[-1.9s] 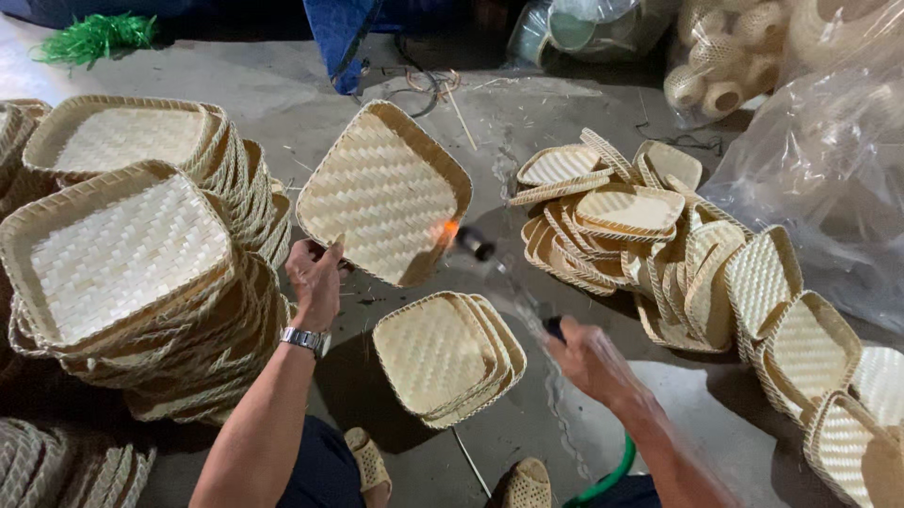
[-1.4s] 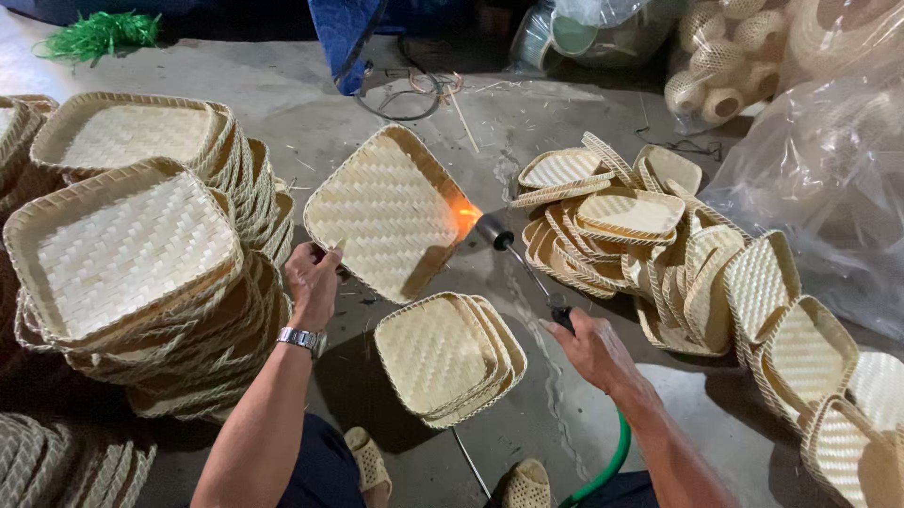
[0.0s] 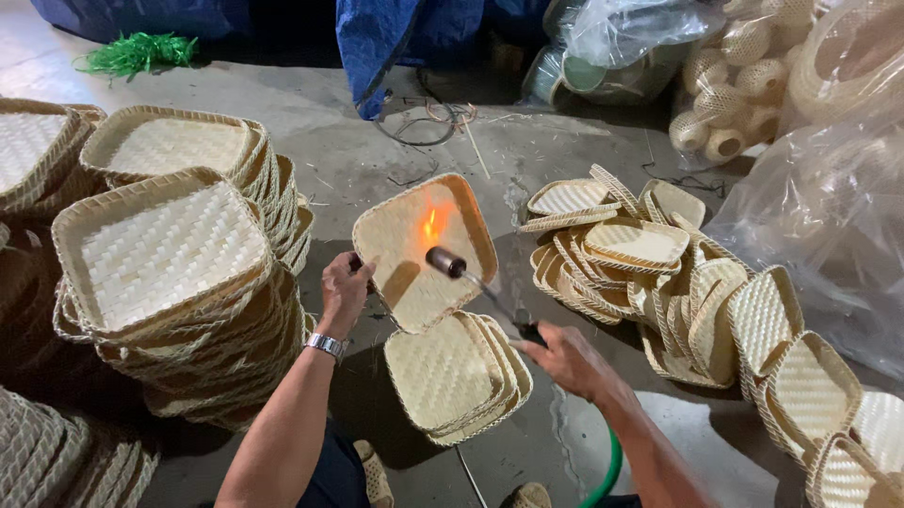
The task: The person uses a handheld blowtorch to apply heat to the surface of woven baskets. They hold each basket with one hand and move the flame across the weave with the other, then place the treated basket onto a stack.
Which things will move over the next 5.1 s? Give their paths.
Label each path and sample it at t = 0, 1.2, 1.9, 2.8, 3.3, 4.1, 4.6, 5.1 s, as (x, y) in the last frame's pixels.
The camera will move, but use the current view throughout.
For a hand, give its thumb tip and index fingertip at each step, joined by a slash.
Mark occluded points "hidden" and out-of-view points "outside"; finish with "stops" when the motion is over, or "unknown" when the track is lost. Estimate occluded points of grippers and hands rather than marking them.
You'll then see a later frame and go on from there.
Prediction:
gas blowtorch with green hose: (490, 296) (596, 221) (526, 252) (455, 339) (487, 314) (506, 278) (487, 257) (497, 262)
square woven bamboo tray: (424, 253) (487, 255) (485, 369) (372, 222) (380, 228) (393, 240) (416, 255) (402, 267)
left hand: (373, 263)/(367, 258) (427, 300)/(425, 281) (455, 312)/(465, 291) (311, 240)/(315, 237) (321, 242)/(321, 237) (331, 243)/(328, 243) (356, 248)/(355, 250) (366, 254)/(357, 247)
right hand: (522, 345)/(532, 345) (553, 275)/(563, 286) (541, 332)/(554, 331) (496, 388)/(506, 390) (509, 357)/(514, 359) (529, 323)/(549, 339) (510, 309)/(517, 324) (520, 311)/(514, 309)

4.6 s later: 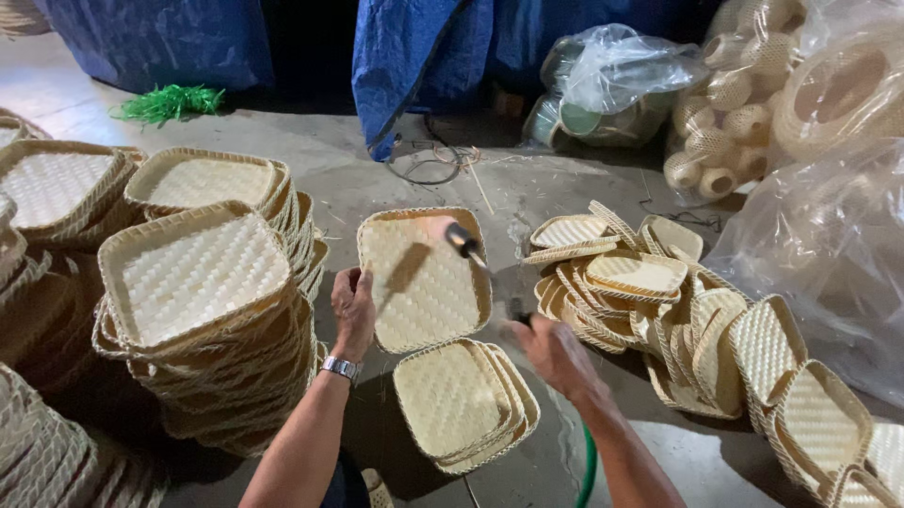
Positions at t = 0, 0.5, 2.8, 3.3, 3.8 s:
left hand: (367, 272)/(365, 275) (376, 278)/(368, 271) (414, 289)/(416, 292) (426, 284)/(428, 286) (402, 287)/(410, 286)

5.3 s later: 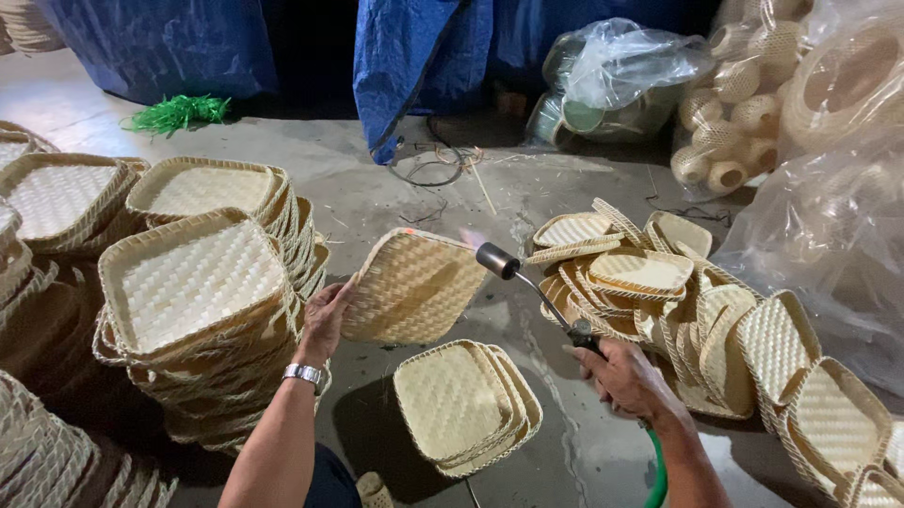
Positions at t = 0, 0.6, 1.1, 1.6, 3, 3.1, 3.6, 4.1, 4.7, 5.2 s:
gas blowtorch with green hose: (542, 296) (542, 293) (540, 306) (532, 314) (507, 322) (517, 312) (491, 307) (505, 279) (505, 283) (482, 275)
square woven bamboo tray: (412, 288) (418, 276) (402, 263) (392, 250) (394, 250) (395, 250) (407, 260) (407, 265) (408, 265) (406, 272)
left hand: (352, 286)/(359, 289) (347, 284)/(355, 289) (328, 275)/(340, 276) (322, 273)/(333, 271) (327, 274)/(338, 278) (330, 271)/(340, 281) (345, 276)/(353, 287) (352, 279)/(361, 283) (357, 280)/(367, 282) (368, 285)/(377, 282)
right hand: (577, 351)/(584, 376) (575, 347)/(567, 353) (575, 359)/(579, 374) (564, 368)/(576, 388) (545, 364)/(546, 372) (546, 357)/(543, 360) (530, 348)/(528, 348) (541, 330)/(552, 351) (539, 335)/(532, 343) (516, 327)/(515, 336)

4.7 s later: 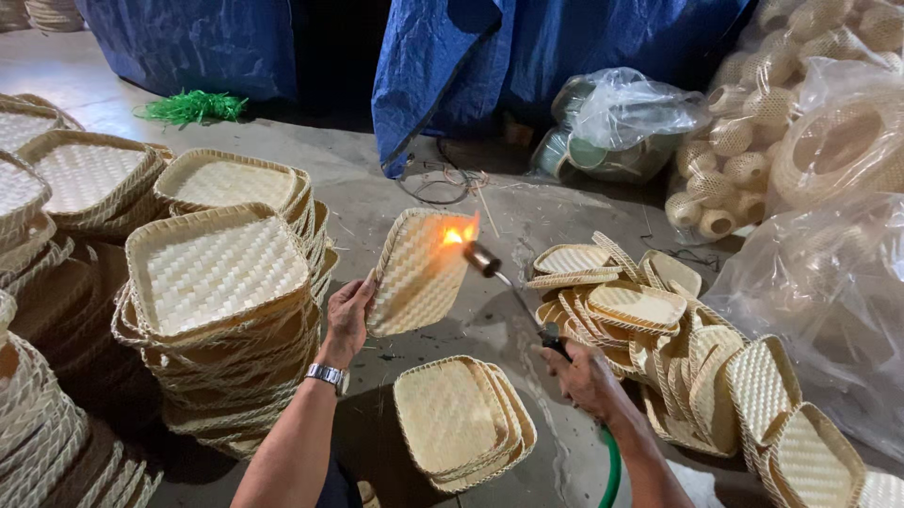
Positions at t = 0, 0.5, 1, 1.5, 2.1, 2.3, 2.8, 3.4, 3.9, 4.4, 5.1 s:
gas blowtorch with green hose: (517, 296) (497, 286) (478, 305) (461, 333) (459, 347) (461, 346) (502, 278) (495, 318) (565, 313) (562, 312) (605, 324)
square woven bamboo tray: (421, 271) (417, 278) (417, 275) (402, 258) (383, 255) (386, 254) (402, 258) (406, 262) (278, 182) (209, 267) (209, 267)
left hand: (370, 282)/(379, 284) (379, 288)/(387, 286) (360, 278)/(386, 281) (317, 270)/(374, 269) (307, 269)/(360, 266) (308, 271)/(358, 271) (312, 270)/(362, 277) (347, 272)/(378, 281) (278, 248)/(279, 246) (361, 357)/(370, 344) (427, 433)/(395, 419)
right hand: (547, 349)/(538, 357) (528, 338)/(524, 348) (516, 355)/(516, 363) (506, 378)/(501, 381) (497, 392)/(503, 398) (499, 387)/(504, 394) (526, 319)/(540, 343) (533, 364)/(553, 373) (592, 361)/(602, 366) (586, 364)/(594, 380) (619, 379)/(626, 401)

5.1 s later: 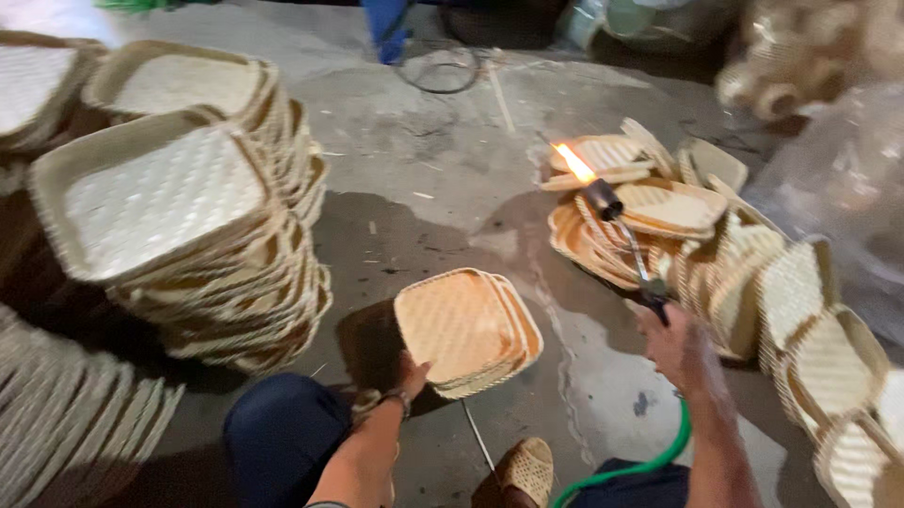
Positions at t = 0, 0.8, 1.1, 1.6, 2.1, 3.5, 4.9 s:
gas blowtorch with green hose: (631, 248) (603, 259) (613, 255) (595, 257) (517, 283) (574, 251) (565, 248)
square woven bamboo tray: (452, 327) (461, 319) (454, 260) (421, 149) (427, 133) (453, 178) (481, 218)
left hand: (438, 353)/(407, 338) (432, 338)/(426, 347) (423, 295)/(423, 292) (395, 215)/(389, 222) (401, 213)/(394, 225) (397, 228)/(392, 222) (414, 246)/(408, 233)
right hand: (641, 310)/(646, 332) (616, 319)/(630, 323) (617, 312)/(626, 310) (606, 318)/(614, 319) (548, 335)/(563, 336) (588, 303)/(609, 316) (573, 305)/(591, 314)

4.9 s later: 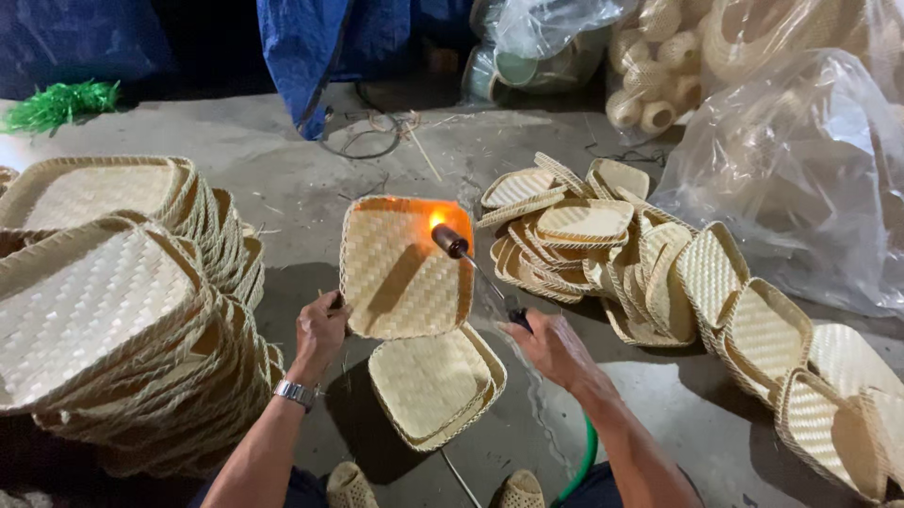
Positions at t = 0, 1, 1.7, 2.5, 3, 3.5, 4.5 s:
gas blowtorch with green hose: (486, 278) (483, 294) (509, 256) (569, 236) (511, 274) (492, 273) (439, 273)
square woven bamboo tray: (407, 267) (396, 323) (425, 349) (473, 283) (359, 233) (381, 248) (404, 278)
left hand: (349, 306)/(342, 295) (333, 295)/(335, 288) (356, 290)/(354, 283) (435, 348)/(440, 346) (350, 298)/(343, 285) (345, 297)/(345, 285) (352, 298)/(355, 282)
right hand: (503, 328)/(523, 333) (516, 339)/(528, 351) (505, 320)/(529, 323) (540, 291)/(553, 297) (543, 326)/(552, 348) (523, 324)/(530, 343) (493, 322)/(490, 335)

